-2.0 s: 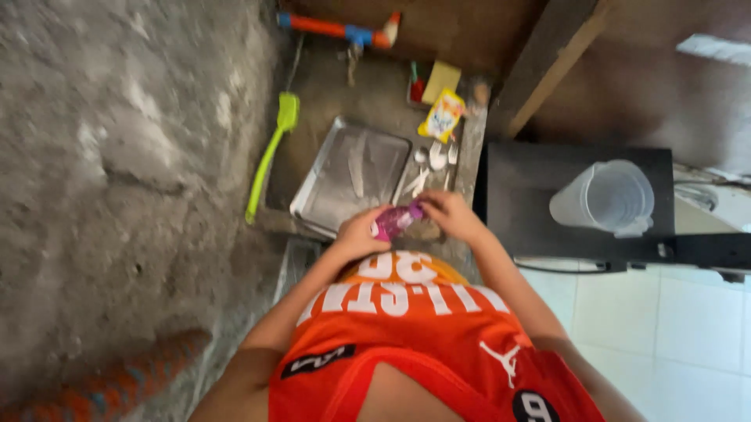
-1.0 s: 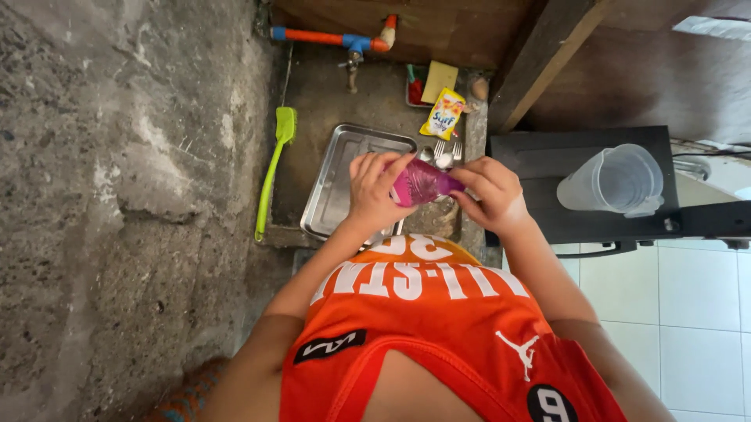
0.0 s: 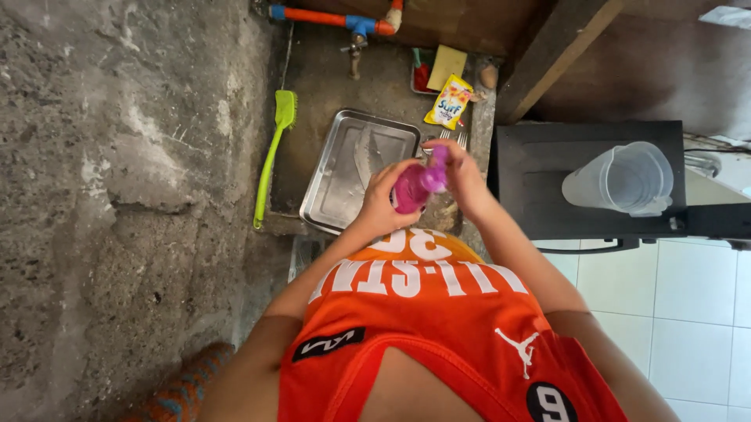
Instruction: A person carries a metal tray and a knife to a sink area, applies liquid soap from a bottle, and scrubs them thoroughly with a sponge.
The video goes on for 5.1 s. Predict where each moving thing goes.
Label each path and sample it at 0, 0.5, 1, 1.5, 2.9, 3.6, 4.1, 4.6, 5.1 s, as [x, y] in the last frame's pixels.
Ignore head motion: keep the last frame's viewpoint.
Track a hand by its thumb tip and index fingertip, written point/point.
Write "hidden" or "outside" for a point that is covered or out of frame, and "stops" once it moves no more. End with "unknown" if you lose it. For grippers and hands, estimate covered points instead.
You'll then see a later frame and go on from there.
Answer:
pink dish soap bottle: [415, 186] [418, 166] [412, 92] [402, 84] stops
yellow and green sponge: [447, 67] [447, 67] [447, 67] [447, 67] [447, 67] [447, 67] [443, 68] [448, 52] [365, 119]
rectangular metal tray: [358, 171] [358, 171] [358, 171] [358, 171] [361, 163] [357, 159] [360, 153] stops
left hand: [418, 213]/[416, 161] [415, 198]/[405, 153] [347, 78]/[334, 44] [361, 46]/[359, 59] [316, 207]/[322, 210] [320, 186]/[321, 189] [366, 116]/[360, 110] [348, 130]/[348, 127] [362, 96]/[357, 102]
right hand: [457, 157]/[423, 146] [411, 173]/[419, 162] [407, 104]/[415, 87] [394, 98]/[406, 72] [365, 102]/[353, 107] [415, 127]/[416, 127] [427, 76]/[462, 65] [442, 74]/[463, 35] [390, 121]/[397, 113]

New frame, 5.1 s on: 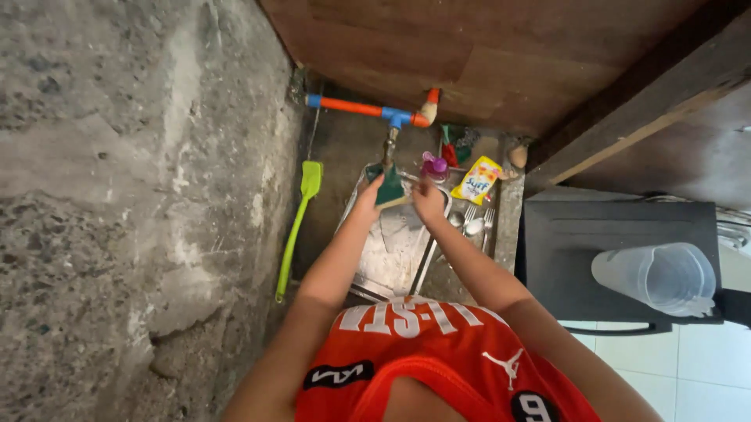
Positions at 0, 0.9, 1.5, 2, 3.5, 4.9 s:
pink dish soap bottle: [434, 171] [459, 215] [489, 267] [491, 269] [541, 215] [457, 177]
yellow and green sponge: [388, 186] [407, 195] [457, 203] [459, 204] [509, 302] [381, 187]
left hand: [388, 170]/[381, 171] [406, 192]/[399, 185] [453, 214]/[445, 199] [452, 218]/[449, 202] [476, 343]/[473, 235] [389, 174]/[363, 175]
right hand: [412, 189]/[419, 179] [463, 214]/[458, 207] [492, 260]/[477, 251] [493, 266]/[477, 257] [568, 227]/[584, 229] [451, 182]/[464, 170]

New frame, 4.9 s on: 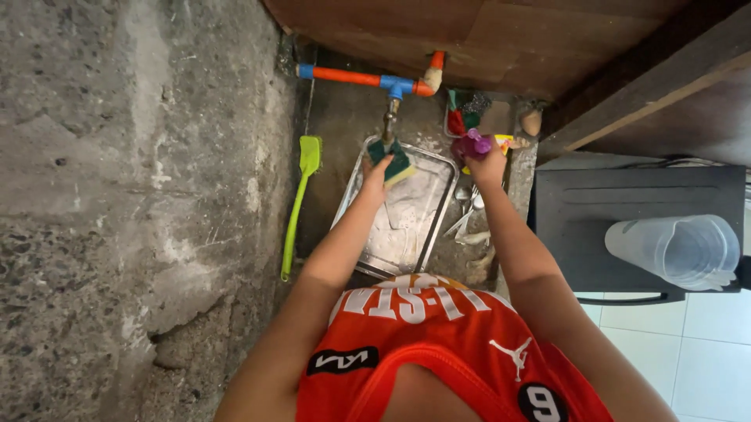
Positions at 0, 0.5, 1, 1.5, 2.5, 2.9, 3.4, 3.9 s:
yellow and green sponge: [391, 162] [389, 172] [403, 156] [419, 172] [464, 198] [464, 199] [457, 213] [443, 218]
steel kitchen knife: [398, 212] [398, 212] [398, 212] [398, 212] [406, 208] [402, 203] [396, 212] [409, 228]
left hand: [399, 148]/[372, 149] [397, 164]/[381, 162] [390, 128]/[382, 111] [396, 122]/[407, 111] [427, 244]/[406, 232] [421, 242]/[407, 233] [408, 233]/[403, 235] [417, 267]/[412, 259]
right hand: [465, 154]/[479, 140] [436, 180]/[455, 160] [398, 153]/[396, 157] [417, 175]/[420, 176] [467, 191]/[460, 202] [467, 191]/[466, 199] [459, 209]/[458, 216] [447, 212]/[446, 204]

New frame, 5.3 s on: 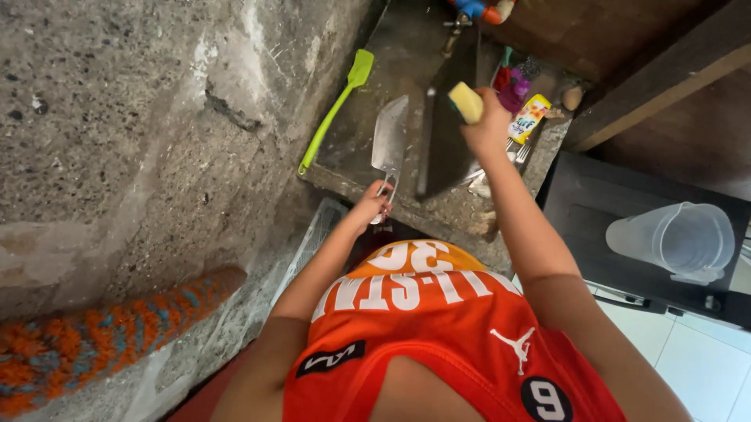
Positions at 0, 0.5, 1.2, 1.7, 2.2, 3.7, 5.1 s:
yellow and green sponge: [466, 103] [536, 158] [540, 119] [554, 118] [486, 67] [450, 108] [407, 126]
rectangular metal tray: [451, 115] [512, 157] [497, 153] [467, 134] [466, 151] [465, 172] [452, 158]
steel kitchen knife: [388, 145] [416, 168] [412, 166] hidden hidden hidden hidden
left hand: [385, 195]/[393, 190] [407, 207]/[411, 202] [451, 192]/[448, 192] [410, 176]/[394, 158] [408, 171]/[403, 155] [411, 188]/[403, 167] [395, 184]/[390, 166]
right hand: [467, 126]/[474, 93] [529, 178]/[540, 143] [527, 146]/[538, 115] [540, 135]/[563, 90] [476, 75]/[486, 77] [451, 114]/[449, 108] [408, 129]/[413, 124]

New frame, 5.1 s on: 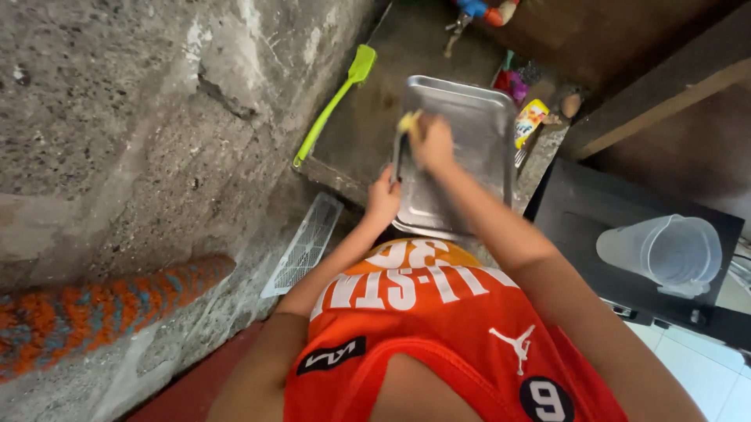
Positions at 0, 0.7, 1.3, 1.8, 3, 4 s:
yellow and green sponge: [411, 124] [455, 156] [430, 190] [433, 148] [388, 166] [432, 145]
rectangular metal tray: [454, 158] [403, 127] [383, 129] [377, 121] [389, 133] [392, 121]
left hand: [396, 182]/[392, 163] [369, 175]/[356, 153] [356, 185]/[340, 163] [353, 187]/[336, 164] [366, 188]/[348, 166] [369, 182]/[353, 155]
right hand: [412, 127]/[418, 122] [455, 164]/[457, 154] [433, 198]/[426, 191] [437, 161]/[437, 152] [396, 171]/[391, 160] [435, 142]/[440, 131]

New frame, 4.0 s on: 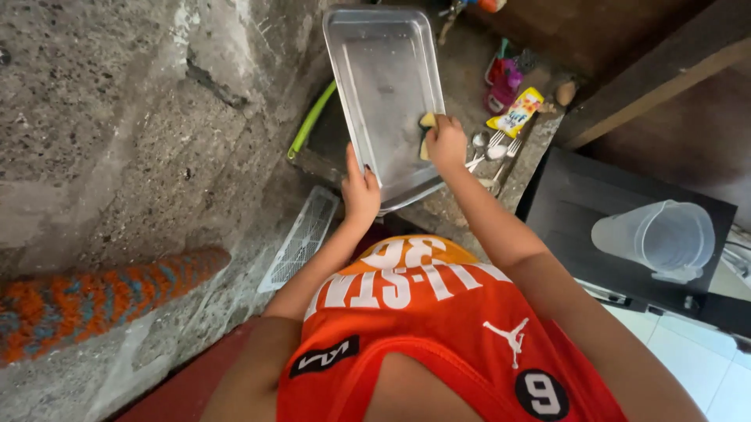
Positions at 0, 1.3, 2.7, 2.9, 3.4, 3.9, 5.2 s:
yellow and green sponge: [427, 135] [439, 141] [389, 75] [361, 94] [368, 161] [345, 54] [432, 162]
rectangular metal tray: [387, 109] [395, 124] [430, 146] [422, 144] [402, 125] [413, 147] [393, 113]
left hand: [365, 171]/[348, 144] [371, 179]/[351, 155] [389, 190]/[371, 159] [383, 187]/[364, 160] [368, 171]/[350, 148] [370, 192]/[357, 163] [364, 168]/[342, 151]
right hand: [431, 132]/[435, 121] [442, 139]/[443, 127] [397, 84]/[399, 73] [372, 98]/[370, 89] [364, 159]/[364, 142] [353, 75]/[343, 56] [437, 173]/[436, 161]

